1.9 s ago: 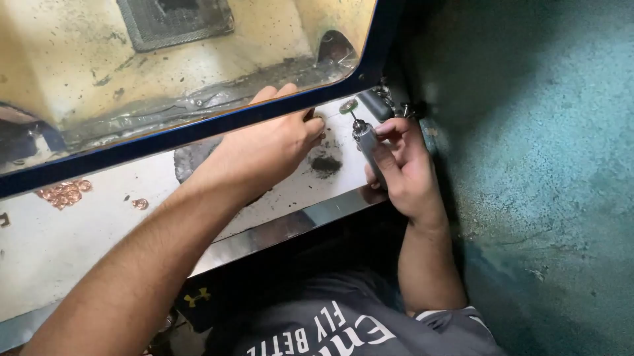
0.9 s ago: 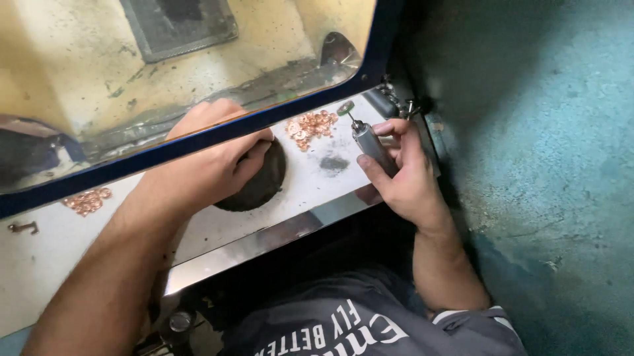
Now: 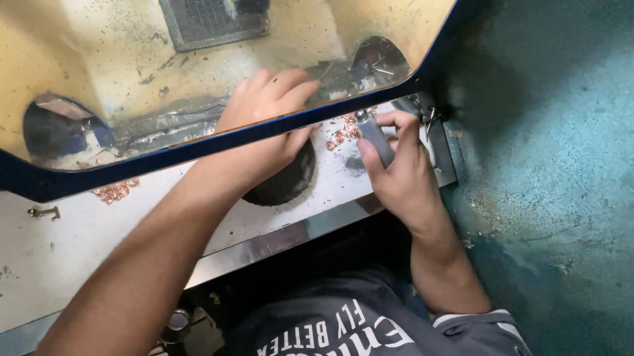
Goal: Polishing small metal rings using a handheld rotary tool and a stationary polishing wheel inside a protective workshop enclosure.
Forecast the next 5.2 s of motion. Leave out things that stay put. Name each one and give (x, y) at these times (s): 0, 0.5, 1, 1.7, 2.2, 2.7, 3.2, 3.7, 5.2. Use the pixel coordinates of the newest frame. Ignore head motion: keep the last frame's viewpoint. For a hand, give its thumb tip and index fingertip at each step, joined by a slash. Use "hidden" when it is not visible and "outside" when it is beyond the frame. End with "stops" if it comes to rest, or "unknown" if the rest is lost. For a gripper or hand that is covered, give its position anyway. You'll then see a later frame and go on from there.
gray handheld rotary tool: (374, 137) (373, 117) (343, 134) (352, 140) (354, 141) (350, 141) (348, 174) (336, 179) (330, 184)
small copper ring: hidden hidden hidden (274, 147) (280, 151) (284, 159) (287, 165) (286, 166) hidden
left hand: (311, 120)/(317, 86) (295, 107)/(295, 95) (298, 109)/(294, 103) (259, 158)/(248, 145) (277, 151)/(268, 147) (281, 163)/(270, 158) (274, 164)/(272, 159) (277, 164)/(262, 167) (269, 155)/(264, 165)
right hand: (363, 144)/(382, 125) (349, 126)/(385, 101) (333, 144)/(348, 123) (339, 147)/(360, 118) (339, 147)/(360, 118) (338, 150)/(356, 121) (337, 181)/(347, 157) (330, 187)/(338, 166) (327, 194)/(328, 170)

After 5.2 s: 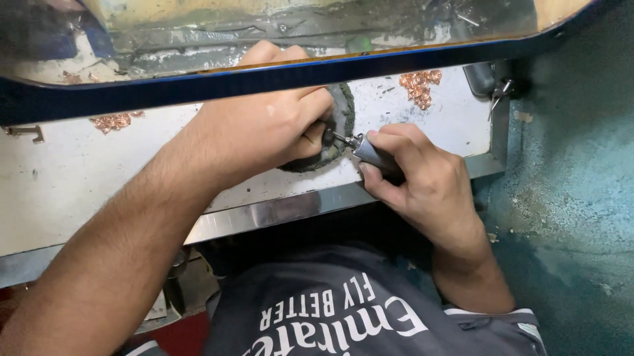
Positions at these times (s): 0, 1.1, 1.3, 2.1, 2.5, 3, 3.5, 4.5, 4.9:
gray handheld rotary tool: (372, 154) (373, 154) (373, 154) (369, 152) (372, 152) (370, 151) (369, 154) (370, 154) (419, 143)
left hand: (307, 107)/(301, 119) (309, 107)/(303, 119) (308, 110)/(304, 120) (304, 115)/(304, 121) (305, 114)/(303, 118) (307, 114)/(302, 120) (304, 114)/(305, 120) (306, 115)/(309, 121) (295, 107)/(307, 103)
right hand: (365, 165)/(374, 137) (367, 165)/(377, 138) (367, 165)/(379, 138) (363, 165)/(372, 137) (367, 163)/(374, 138) (365, 164)/(375, 136) (363, 166)/(372, 141) (362, 166)/(369, 136) (398, 153)/(428, 126)

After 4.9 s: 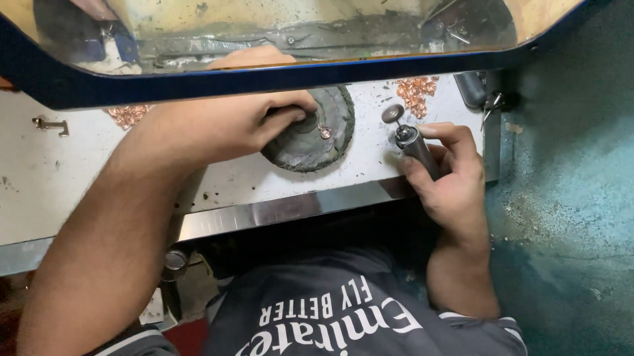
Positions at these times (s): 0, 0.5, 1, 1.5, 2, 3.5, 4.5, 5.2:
gray handheld rotary tool: (416, 150) (416, 144) (384, 151) (382, 145) (385, 146) (393, 137) (374, 153) (387, 150)
left hand: (302, 112)/(313, 109) (313, 129)/(317, 134) (317, 122)/(305, 127) (312, 115)/(306, 123) (314, 118)/(303, 127) (318, 113)/(304, 122) (313, 114)/(312, 112) (307, 119)/(309, 117)
right hand: (397, 159)/(424, 134) (402, 154)/(423, 131) (376, 163)/(382, 136) (369, 156)/(381, 127) (371, 156)/(386, 127) (381, 145)/(395, 119) (359, 160)/(379, 138) (373, 155)/(389, 133)

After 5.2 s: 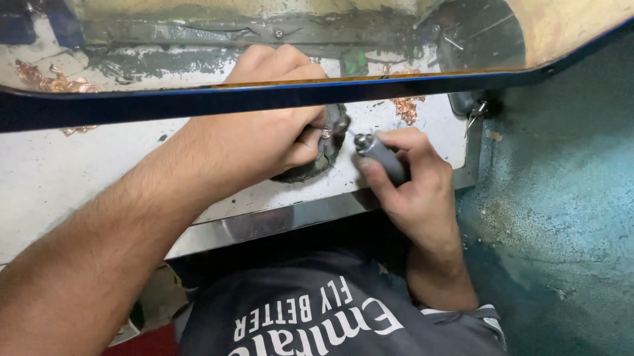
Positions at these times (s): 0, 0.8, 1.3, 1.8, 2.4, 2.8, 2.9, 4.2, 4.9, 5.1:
gray handheld rotary tool: (381, 157) (402, 147) (381, 149) (376, 152) (372, 151) (373, 152) (373, 151) (421, 148) (422, 150) (421, 143)
left hand: (299, 123)/(302, 122) (306, 119)/(302, 127) (313, 122)/(303, 126) (308, 120)/(297, 121) (307, 116)/(293, 123) (308, 116)/(293, 125) (306, 117)/(293, 126) (263, 138)/(269, 133) (146, 188)/(140, 189) (126, 197)/(125, 197)
right hand: (368, 162)/(384, 139) (387, 153)/(406, 129) (363, 158)/(376, 133) (361, 162)/(369, 135) (359, 161)/(366, 135) (360, 163)/(366, 136) (360, 163)/(365, 136) (413, 150)/(424, 131) (413, 150)/(428, 131) (414, 144)/(429, 126)

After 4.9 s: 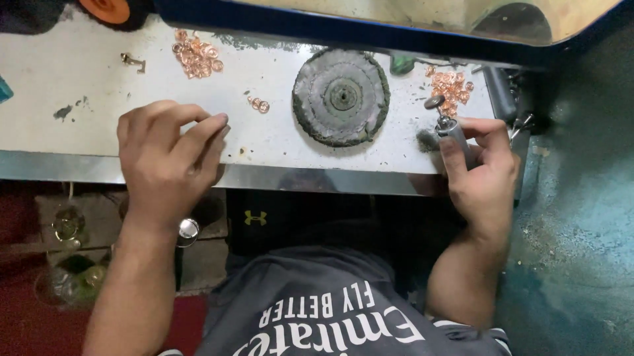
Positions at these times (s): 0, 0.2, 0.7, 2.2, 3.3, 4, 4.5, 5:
gray handheld rotary tool: (454, 141) (454, 137) (460, 138) (513, 154) (493, 154) (443, 124) (436, 109) (444, 115)
left hand: (224, 124)/(220, 121) (210, 124)/(211, 122) (215, 126)/(213, 122) (385, 129)/(394, 117) (361, 112)/(371, 110) (401, 75)/(398, 50) (394, 64)/(391, 61) (376, 124)/(371, 112)
right hand: (444, 138)/(462, 126) (447, 136)/(463, 122) (455, 141)/(471, 121) (531, 149)/(530, 130) (501, 152)/(514, 126) (431, 127)/(459, 108) (421, 116)/(448, 99) (431, 119)/(459, 99)

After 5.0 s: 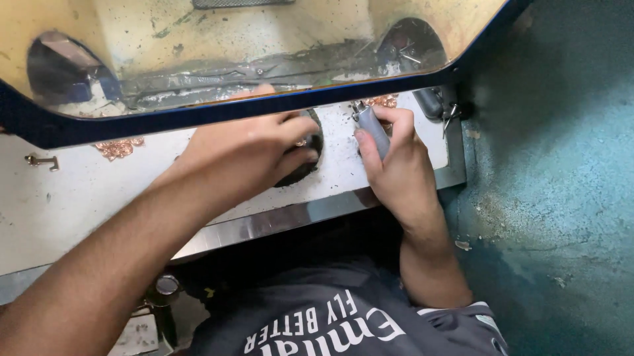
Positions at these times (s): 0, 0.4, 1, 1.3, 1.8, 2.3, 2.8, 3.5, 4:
gray handheld rotary tool: (372, 130) (375, 134) (374, 135) (374, 138) (366, 161) (353, 160) (346, 162) stops
left hand: (310, 156)/(303, 144) (277, 151)/(293, 149) (300, 142)/(288, 149) (297, 145)/(292, 140) (295, 141)/(285, 139) (295, 139)/(292, 134) (287, 129)/(285, 135) (281, 130)/(284, 137) (287, 129)/(285, 134)
right hand: (361, 136)/(382, 112) (363, 139)/(383, 115) (364, 140)/(383, 115) (357, 148)/(382, 120) (354, 169)/(369, 147) (339, 166)/(354, 145) (333, 170)/(344, 145) (336, 171)/(344, 149) (338, 173)/(346, 150)

